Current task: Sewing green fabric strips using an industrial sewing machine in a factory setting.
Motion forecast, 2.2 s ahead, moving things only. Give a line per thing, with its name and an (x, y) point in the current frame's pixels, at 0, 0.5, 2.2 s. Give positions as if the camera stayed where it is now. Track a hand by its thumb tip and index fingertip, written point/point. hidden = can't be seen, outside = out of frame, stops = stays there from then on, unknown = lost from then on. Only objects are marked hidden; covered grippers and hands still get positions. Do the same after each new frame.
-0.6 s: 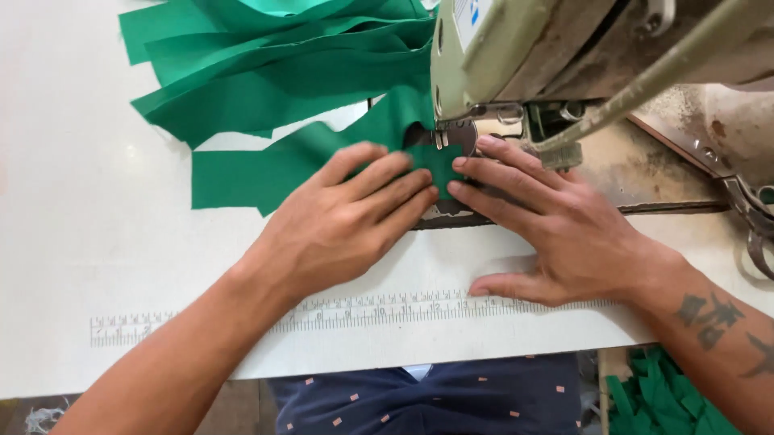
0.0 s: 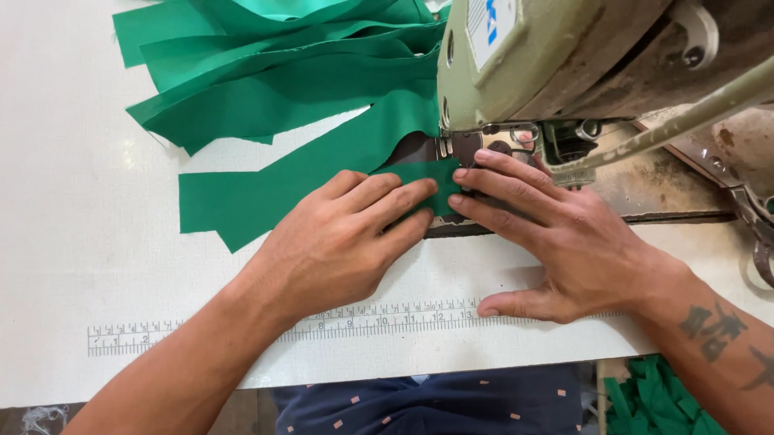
green fabric strip: (324, 163) (322, 160) (298, 135)
left hand: (411, 223)/(420, 215) (418, 214)/(430, 195) (441, 224)/(438, 157)
right hand: (475, 310)/(453, 203) (472, 302)/(453, 199) outside

